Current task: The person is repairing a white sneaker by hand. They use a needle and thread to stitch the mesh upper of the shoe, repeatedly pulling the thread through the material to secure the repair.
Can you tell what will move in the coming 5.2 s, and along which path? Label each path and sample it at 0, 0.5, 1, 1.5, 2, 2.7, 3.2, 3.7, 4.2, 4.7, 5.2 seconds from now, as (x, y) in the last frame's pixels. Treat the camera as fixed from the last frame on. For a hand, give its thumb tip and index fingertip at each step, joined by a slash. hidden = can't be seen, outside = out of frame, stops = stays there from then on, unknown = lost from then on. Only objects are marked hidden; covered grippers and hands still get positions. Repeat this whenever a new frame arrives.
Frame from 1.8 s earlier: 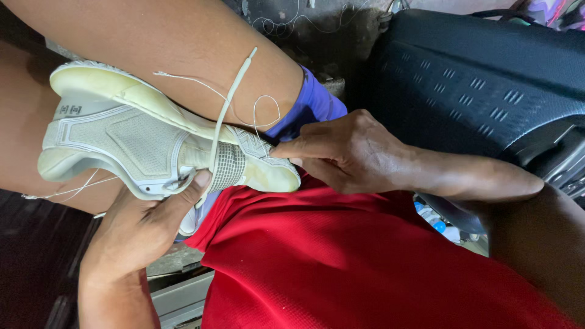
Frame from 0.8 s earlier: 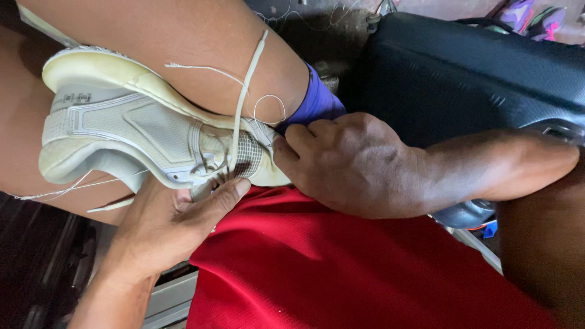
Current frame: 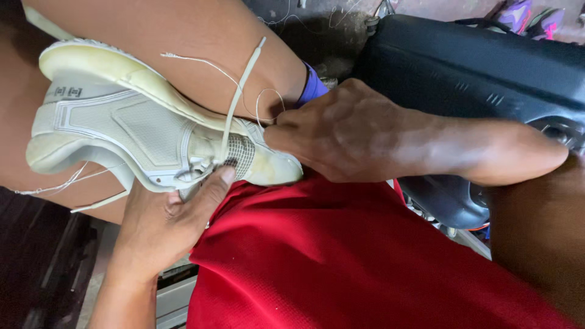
white sneaker: (165, 128) (161, 141) (185, 146) (171, 141) (168, 137) (171, 139) (171, 141) (163, 132) (157, 132) (155, 134) (155, 137)
wooden-handled stitching awl: hidden (279, 149) (284, 147) (292, 143) (292, 148) (278, 148) hidden hidden hidden (273, 148) hidden
white thread: (258, 104) (254, 110) (271, 109) (261, 111) (261, 109) (251, 110) (250, 114) (242, 109) (236, 108) (242, 106) (240, 109)
left hand: (227, 179)/(226, 166) (104, 207)/(111, 209) (123, 195)/(105, 196) (85, 225)/(109, 223) (125, 180)/(133, 183) (193, 186)/(191, 163) (185, 171)/(187, 159) (196, 173)/(189, 159) (199, 164)/(193, 143) (187, 175)/(183, 163) (193, 175)/(182, 154)
right hand: (296, 151)/(293, 140) (285, 150)/(285, 143) (295, 152)/(291, 137) (300, 151)/(286, 139) (302, 155)/(288, 142) (305, 153)/(290, 145) (314, 165)/(290, 148) (303, 174)/(277, 151) (297, 169)/(270, 150) (294, 159)/(283, 149) (298, 169)/(282, 151)

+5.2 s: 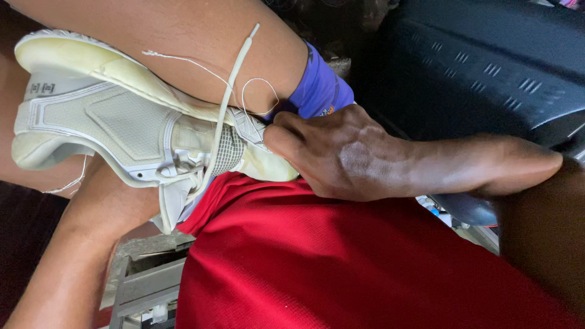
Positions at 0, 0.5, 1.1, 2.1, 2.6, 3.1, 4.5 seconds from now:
wooden-handled stitching awl: hidden hidden hidden (299, 116) (291, 129) (292, 112) hidden
white thread: (243, 94) (238, 94) (239, 91) (241, 95) (238, 91) (247, 106) (278, 67)
left hand: (192, 165)/(182, 143) (187, 154)/(179, 137) (184, 158)/(181, 139) (107, 196)/(124, 175) (271, 158)/(258, 148) (225, 160)/(215, 148) (300, 183)/(198, 96)
right hand: (298, 161)/(280, 142) (292, 157)/(270, 143) (279, 141)/(276, 125) (313, 126)/(350, 80) (307, 146)/(339, 98) (287, 117)/(254, 89) outside

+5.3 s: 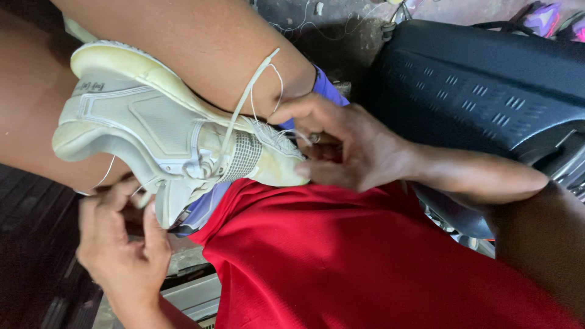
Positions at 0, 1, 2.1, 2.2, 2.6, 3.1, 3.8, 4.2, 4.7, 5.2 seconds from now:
white sneaker: (178, 131) (192, 132) (182, 138) (181, 134) (173, 136) (177, 131) (182, 144) (177, 137) (184, 140) (186, 137)
wooden-handled stitching awl: (313, 139) (305, 141) (313, 149) (294, 135) (308, 134) (292, 124) (250, 120) (264, 132) (280, 146) (279, 146)
white thread: (254, 105) (106, 181) (261, 103) (264, 92) (279, 134) (262, 124) (225, 110) (274, 87) stops
left hand: (149, 201)/(131, 187) (75, 189)/(74, 215) (187, 177)/(176, 164) (184, 177)/(174, 160) (171, 165)/(157, 173) (200, 175)/(183, 164) (182, 176)/(180, 151) (224, 204)/(206, 169) (222, 195)/(219, 164) (232, 186)/(231, 159)
right hand: (301, 166)/(278, 117) (278, 172)/(264, 124) (310, 136)/(266, 115) (291, 145)/(251, 117) (302, 149)/(307, 137) (274, 141)/(284, 153) (224, 136)/(247, 132) (338, 43)/(319, 38) (307, 148)/(285, 143) (315, 156)/(287, 145)

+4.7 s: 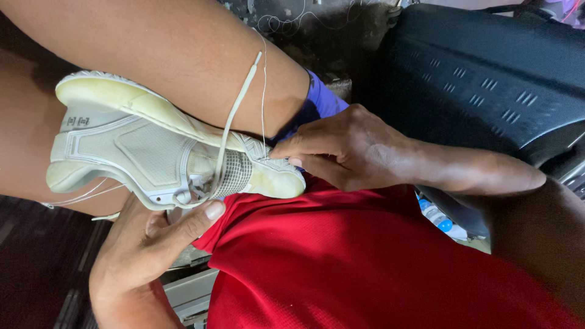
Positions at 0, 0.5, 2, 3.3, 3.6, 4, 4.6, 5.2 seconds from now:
white sneaker: (172, 154) (173, 151) (152, 167) (170, 154) (168, 155) (166, 150) (161, 143) (157, 152)
white thread: (263, 101) (263, 101) (246, 121) (250, 119) (253, 109) (252, 104) (250, 105) (245, 112)
left hand: (215, 210)/(211, 176) (225, 201)/(223, 171) (12, 248)/(19, 243) (172, 176)/(165, 173) (197, 179)/(191, 154) (200, 181)/(195, 159) (196, 172)/(193, 156) (191, 181)/(190, 166)
right hand: (302, 157)/(278, 153) (310, 166)/(279, 156) (270, 164)/(274, 149) (282, 161)/(284, 153) (285, 164)/(283, 152) (293, 168)/(274, 155) (281, 165)/(267, 155) (265, 166)/(287, 132)

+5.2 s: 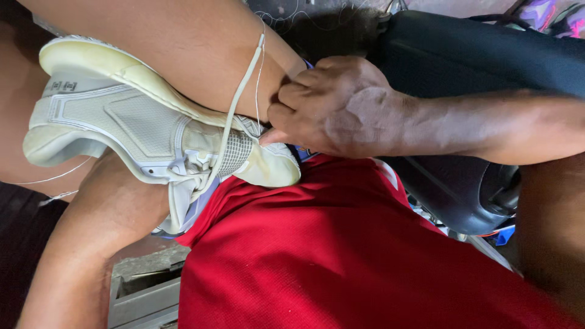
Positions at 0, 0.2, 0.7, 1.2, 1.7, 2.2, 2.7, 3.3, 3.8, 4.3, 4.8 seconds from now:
white sneaker: (157, 130) (157, 131) (158, 129) (154, 124) (158, 122) (154, 116) (171, 125) (171, 125) (158, 128) (175, 127) (178, 129)
wooden-handled stitching awl: hidden hidden (274, 130) (270, 130) (287, 135) (299, 109) (324, 105) (312, 115) (292, 94) (289, 103) (290, 100)
white thread: (258, 87) (258, 87) (263, 86) (259, 87) (263, 88) (262, 86) (261, 91) (270, 97) (266, 104) (257, 111) (258, 120)
left hand: (192, 163)/(190, 148) (196, 164)/(192, 148) (182, 161)/(181, 142) (262, 150)/(244, 127) (264, 146)/(251, 126) (260, 149)/(245, 130) (259, 165)/(251, 144) (218, 161)/(196, 152) (236, 149)/(229, 130) (263, 130)/(243, 111) (246, 123)/(238, 120)
right hand: (272, 149)/(295, 115) (271, 149)/(301, 115) (291, 130)/(289, 115) (299, 138)/(280, 126) (289, 129)/(290, 142) (331, 117)/(326, 101) (330, 114)/(334, 95) (285, 134)/(268, 107) (269, 119)/(276, 118) (264, 133)/(266, 122) (267, 128)/(268, 122)

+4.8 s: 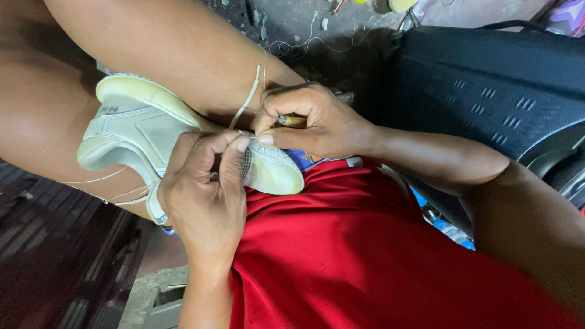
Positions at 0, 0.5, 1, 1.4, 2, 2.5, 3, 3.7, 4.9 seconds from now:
white sneaker: (186, 146) (191, 146) (185, 144) (185, 145) (184, 143) (180, 145) (180, 145) (181, 147) (203, 150)
wooden-handled stitching awl: (282, 120) (284, 116) (281, 111) (281, 106) (286, 120) (328, 122) (311, 132) hidden (303, 149)
white thread: (254, 137) (254, 135) (257, 132) (257, 129) (250, 130) (248, 121) (277, 110) (257, 107) (275, 137)
left hand: (242, 140)/(235, 137) (238, 137)/(233, 140) (257, 145)/(248, 136) (253, 143)/(244, 138) (248, 145)/(240, 143) (242, 179)/(233, 145) (236, 169)/(217, 135) (304, 180)/(214, 116) (135, 198)/(128, 203)
right hand: (263, 144)/(265, 139) (265, 138)/(267, 137) (262, 128)/(260, 128) (262, 126)/(263, 125) (267, 141)/(265, 127) (312, 144)/(310, 139) (294, 152)/(287, 143) (384, 30)/(380, 23) (281, 179)/(267, 132)

